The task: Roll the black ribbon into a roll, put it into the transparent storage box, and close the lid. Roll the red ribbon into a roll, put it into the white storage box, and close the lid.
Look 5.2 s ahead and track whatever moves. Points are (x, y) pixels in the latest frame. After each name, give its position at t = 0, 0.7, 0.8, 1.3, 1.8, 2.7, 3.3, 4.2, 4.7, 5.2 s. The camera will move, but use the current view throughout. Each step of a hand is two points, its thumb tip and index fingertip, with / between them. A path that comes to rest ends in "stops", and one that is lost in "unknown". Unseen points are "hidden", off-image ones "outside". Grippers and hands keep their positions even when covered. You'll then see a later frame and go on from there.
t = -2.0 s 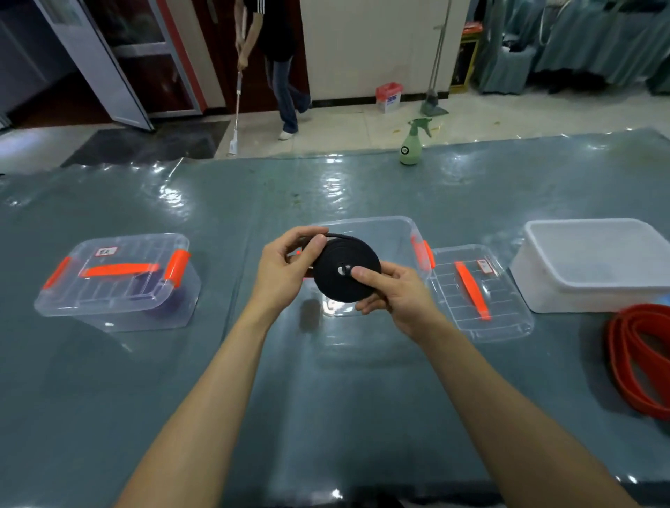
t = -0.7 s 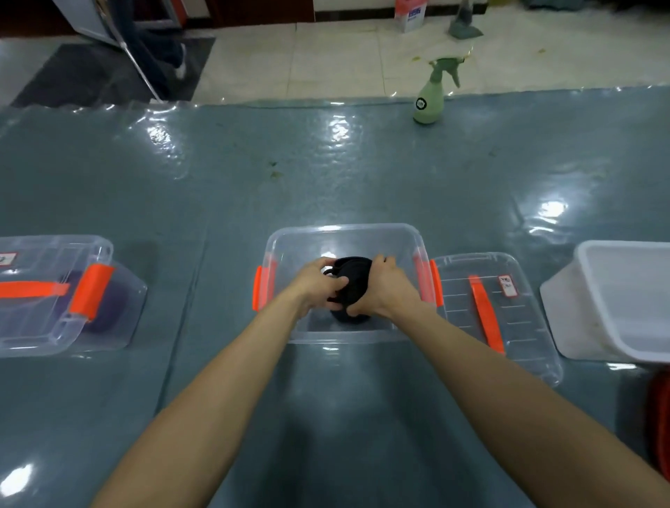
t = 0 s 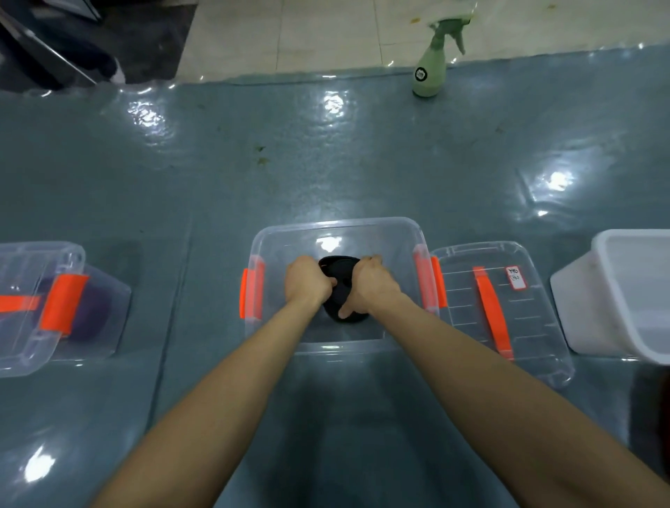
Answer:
transparent lid with orange handle: (496, 312) (492, 314) (494, 321) (569, 454) (353, 254) (336, 273) (337, 272) (316, 264) stops
red ribbon: outside outside outside outside outside outside outside outside outside (586, 451)
left hand: (333, 283)/(320, 279) (357, 311)/(338, 328) (354, 314)/(335, 336) (463, 291)/(454, 299) (262, 265)/(261, 258) (258, 296)/(247, 286) (277, 316)/(252, 291) (568, 464)/(552, 396) outside (429, 462)/(439, 463)
right hand: (343, 314)/(367, 269) (485, 322)/(501, 319) (482, 327)/(501, 328) (548, 449)/(592, 467) (445, 272)/(460, 265) (424, 293)/(436, 254) (419, 303)/(426, 263) outside outside outside

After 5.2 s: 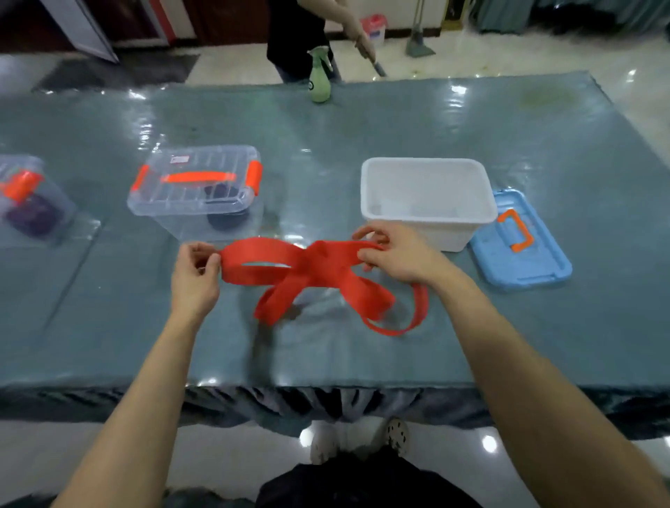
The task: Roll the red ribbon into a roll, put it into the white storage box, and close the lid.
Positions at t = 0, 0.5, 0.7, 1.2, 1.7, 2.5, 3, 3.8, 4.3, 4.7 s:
red ribbon: (325, 270) (295, 303) (304, 298) (178, 45) outside outside (269, 4) (310, 42) (336, 19) outside
left hand: (215, 258)/(217, 254) (326, 308)/(317, 273) (330, 258)/(328, 272) outside unknown
right hand: (364, 256)/(358, 248) (361, 277)/(363, 245) (349, 247)/(355, 212) outside unknown

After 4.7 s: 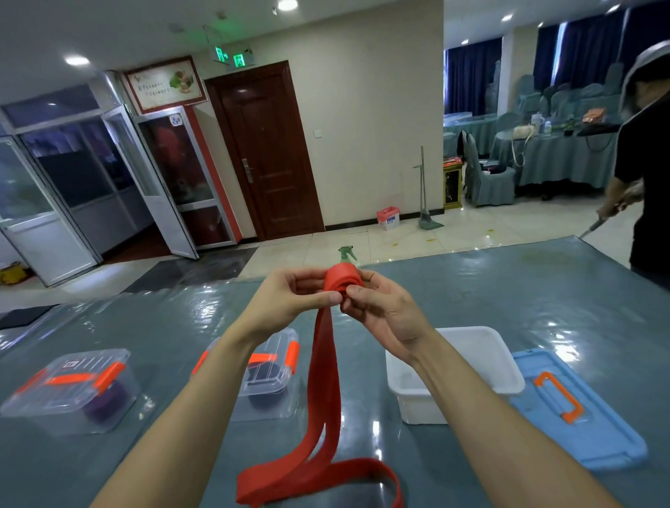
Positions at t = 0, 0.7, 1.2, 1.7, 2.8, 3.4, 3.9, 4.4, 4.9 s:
red ribbon: (341, 280) (334, 304) (334, 267) (320, 293) (258, 73) (305, 222) (328, 286) (375, 340) (390, 338)
left hand: (337, 299)/(338, 272) (333, 323)/(329, 286) (336, 288)/(328, 259) (325, 315)/(323, 260) (255, 88)/(251, 80) (301, 247)/(302, 210) (328, 310)/(324, 279) (371, 369)/(367, 334) (369, 368)/(370, 328)
right hand: (346, 293)/(341, 277) (333, 330)/(339, 307) (334, 283)/(332, 268) (322, 310)/(324, 285) (271, 84)/(269, 81) (303, 236)/(313, 210) (328, 309)/(331, 270) (377, 358)/(385, 333) (396, 351)/(399, 324)

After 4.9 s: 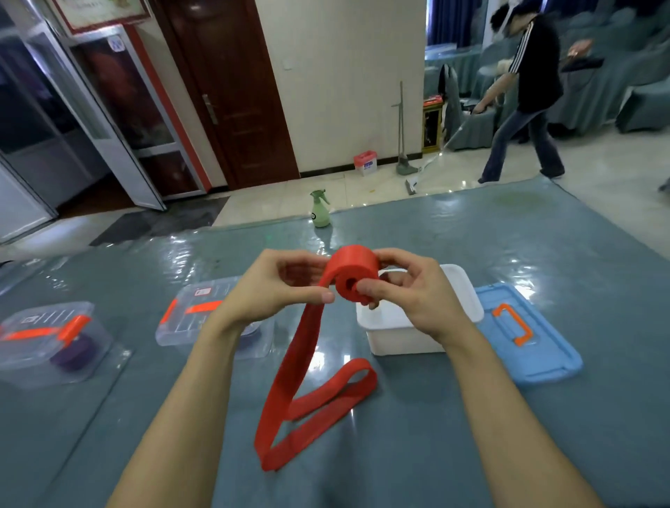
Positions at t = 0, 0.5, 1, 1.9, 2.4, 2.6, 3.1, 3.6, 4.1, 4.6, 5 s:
red ribbon: (352, 273) (339, 273) (336, 281) (266, 137) (243, 66) (248, 64) (291, 227) (312, 219) (335, 298) (334, 319) (344, 284)
left hand: (331, 304)/(332, 265) (336, 295)/(328, 262) (328, 304)/(328, 275) (262, 156)/(258, 127) (214, 88)/(223, 56) (217, 68)/(227, 54) (280, 238)/(279, 215) (293, 261)/(303, 222) (331, 318)/(325, 296) (330, 333)/(324, 306) (328, 308)/(332, 274)
right hand: (357, 285)/(361, 260) (339, 299)/(345, 260) (336, 307)/(340, 265) (262, 166)/(275, 121) (251, 71)/(269, 50) (257, 65)/(276, 51) (293, 237)/(300, 197) (313, 230)/(329, 216) (334, 315)/(344, 259) (325, 339)/(339, 317) (343, 295)/(348, 277)

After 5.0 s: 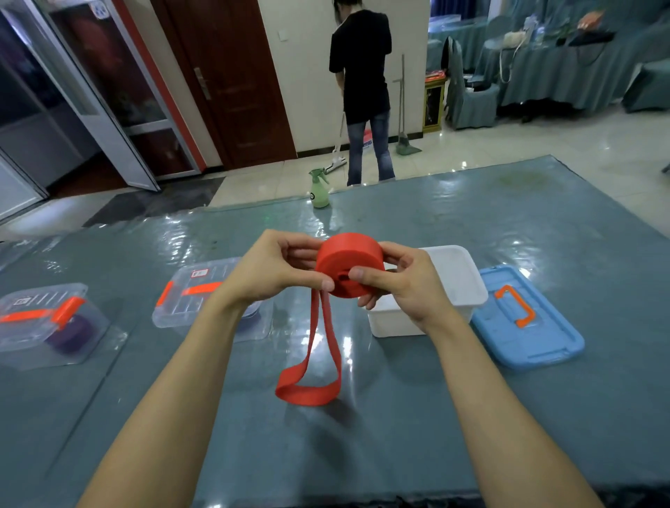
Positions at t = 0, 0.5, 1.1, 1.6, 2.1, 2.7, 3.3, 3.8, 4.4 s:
red ribbon: (349, 264) (331, 291) (337, 269) (321, 295) (345, 245) (338, 256) (321, 288) (306, 286) (309, 274)
left hand: (332, 289)/(335, 254) (327, 306)/(332, 272) (326, 295)/(324, 262) (309, 310)/(319, 277) (322, 284)/(327, 255) (322, 253)/(321, 229) (316, 306)/(305, 280) (269, 303)/(282, 264) (288, 292)/(288, 262)
right hand: (347, 276)/(353, 257) (328, 308)/(336, 289) (338, 293)/(342, 260) (316, 324)/(326, 291) (344, 266)/(345, 251) (342, 280)/(346, 254) (328, 329)/(329, 272) (306, 308)/(314, 276) (305, 304)/(312, 269)

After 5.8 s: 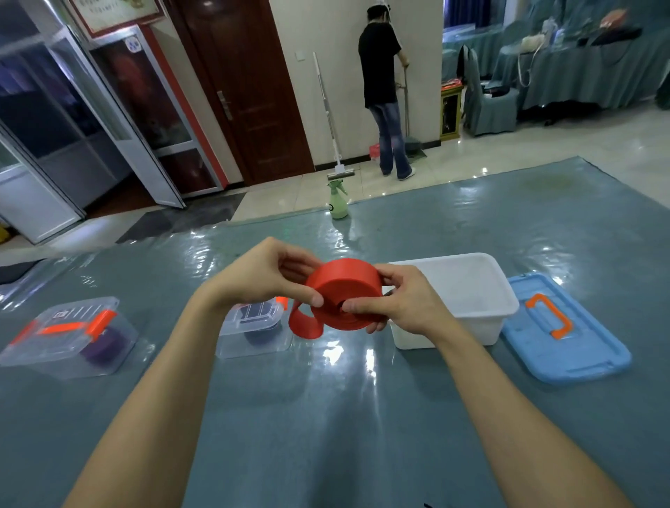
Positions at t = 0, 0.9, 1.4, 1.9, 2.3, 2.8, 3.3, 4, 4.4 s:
red ribbon: (344, 293) (336, 327) (302, 320) (344, 305) (422, 269) (432, 291) (437, 305) (444, 304) (447, 299)
blue lid with orange handle: (557, 325) (557, 325) (557, 325) (557, 325) (557, 325) (557, 325) (557, 325) (551, 326) (563, 239)
left hand: (319, 303)/(325, 273) (341, 331)/(340, 285) (280, 288)/(283, 287) (330, 297)/(331, 270) (407, 269)/(398, 254) (424, 302)/(409, 288) (432, 317)/(416, 306) (437, 311)/(416, 317) (392, 279)/(392, 282)
right hand: (343, 303)/(351, 275) (336, 346)/(344, 325) (302, 325)/(310, 321) (337, 322)/(360, 304) (412, 303)/(432, 258) (429, 313)/(444, 286) (442, 333)/(452, 296) (558, 328)/(570, 336) (581, 239)/(581, 246)

